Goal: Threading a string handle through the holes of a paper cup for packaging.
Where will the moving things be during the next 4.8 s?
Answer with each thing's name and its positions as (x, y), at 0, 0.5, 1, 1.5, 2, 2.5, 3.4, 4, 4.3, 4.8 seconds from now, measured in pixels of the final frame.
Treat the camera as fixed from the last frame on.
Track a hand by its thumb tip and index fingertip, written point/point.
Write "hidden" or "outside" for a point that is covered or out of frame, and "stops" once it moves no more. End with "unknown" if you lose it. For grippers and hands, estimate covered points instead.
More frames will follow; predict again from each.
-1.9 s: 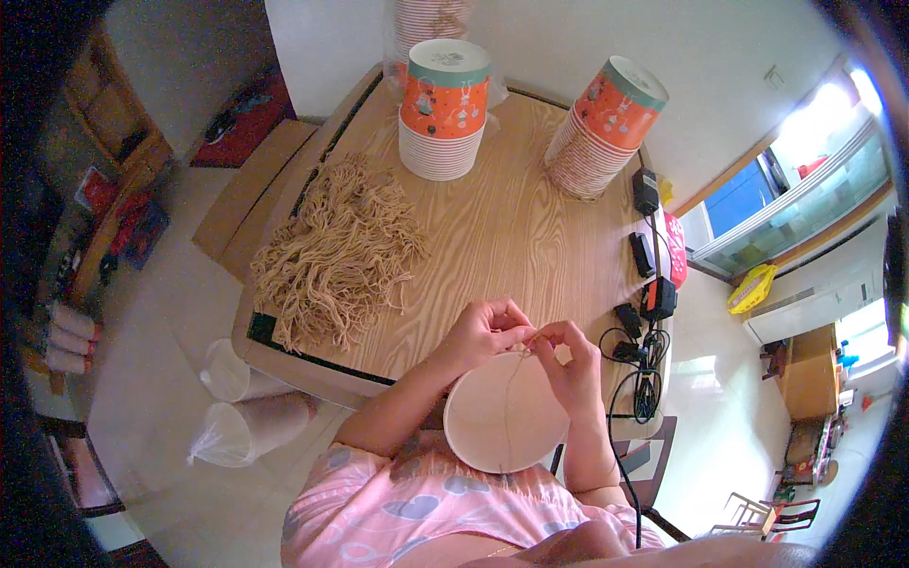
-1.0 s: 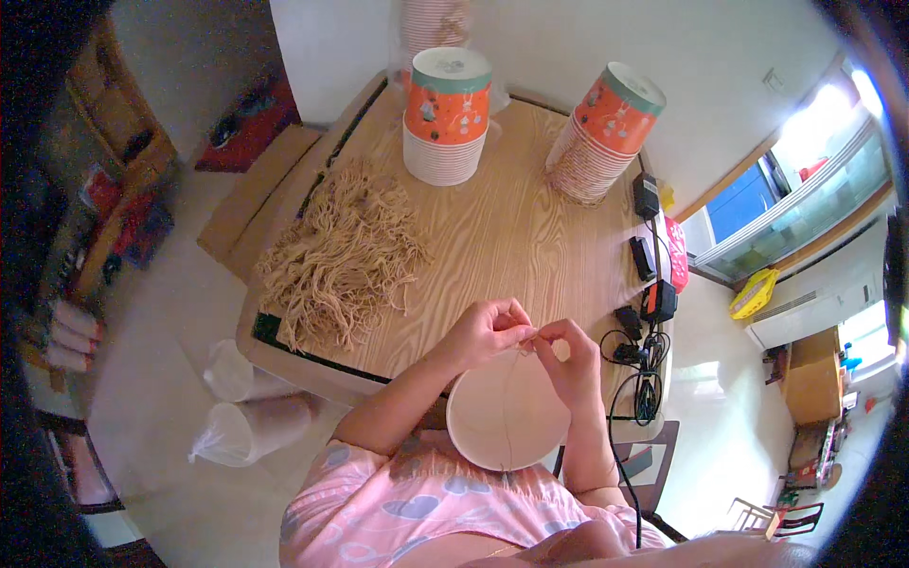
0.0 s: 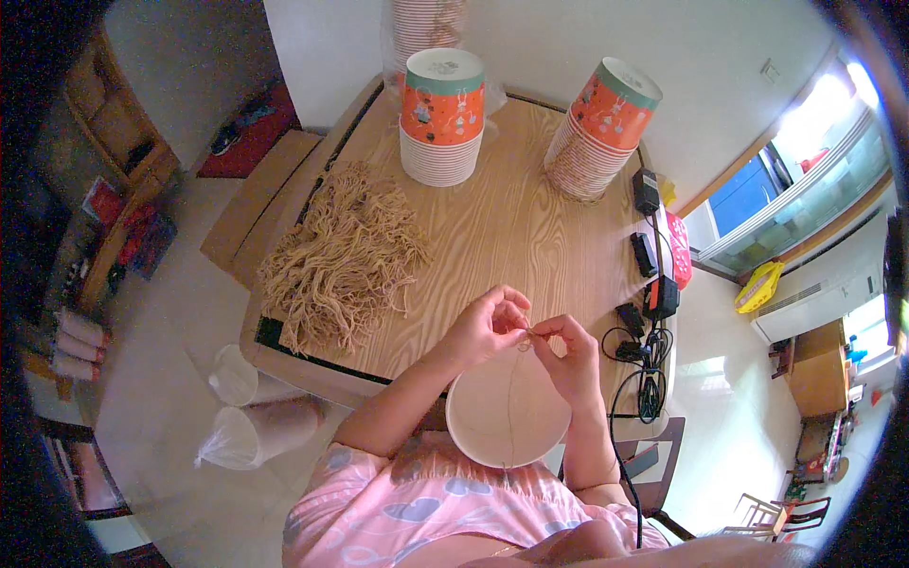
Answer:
left hand: (526, 333)/(525, 308) (523, 335)/(520, 334) (523, 334)/(523, 332) (523, 325)/(522, 325) (527, 322)/(526, 321) (528, 326)/(527, 324) (529, 331)/(524, 332) stops

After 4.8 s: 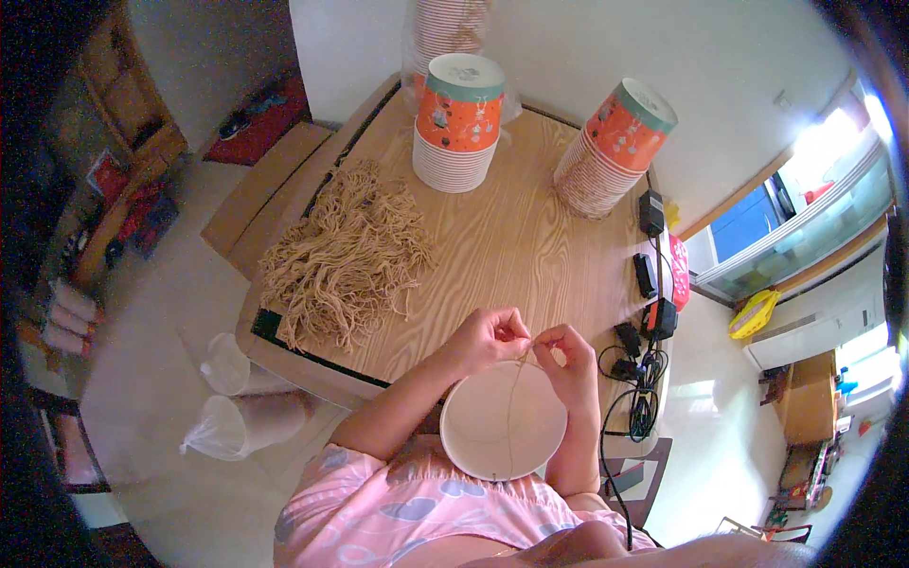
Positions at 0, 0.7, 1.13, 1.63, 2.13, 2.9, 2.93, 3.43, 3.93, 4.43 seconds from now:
left hand: (530, 344)/(523, 342) (527, 339)/(523, 339) (529, 341)/(522, 335) (523, 337)/(519, 328) (536, 327)/(534, 318) stops

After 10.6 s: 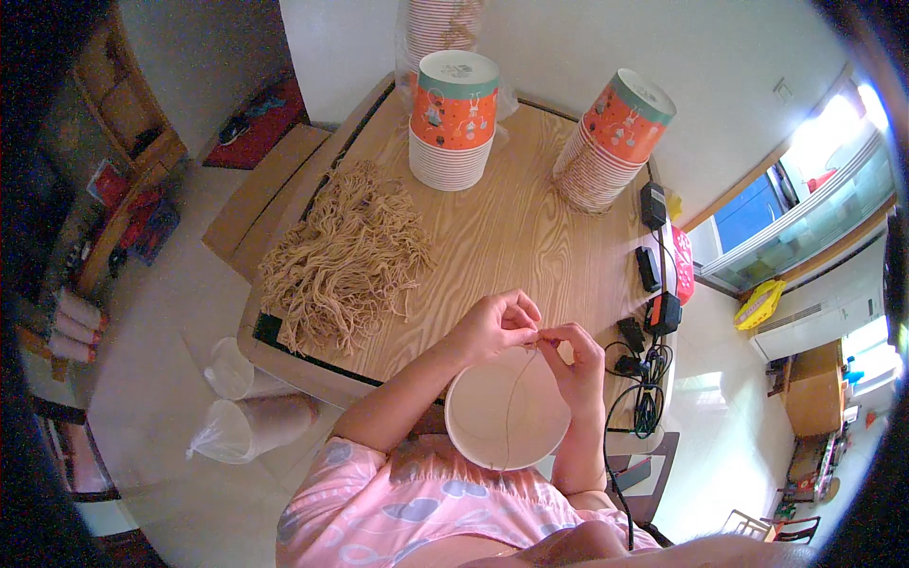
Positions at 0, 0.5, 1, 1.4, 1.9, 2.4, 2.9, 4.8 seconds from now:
left hand: (535, 333)/(534, 319) (538, 345)/(537, 323) (536, 347)/(535, 330) (534, 341)/(532, 334) (533, 339)/(530, 328) (534, 341)/(532, 334) (535, 340)/(528, 333) (534, 340)/(533, 338)

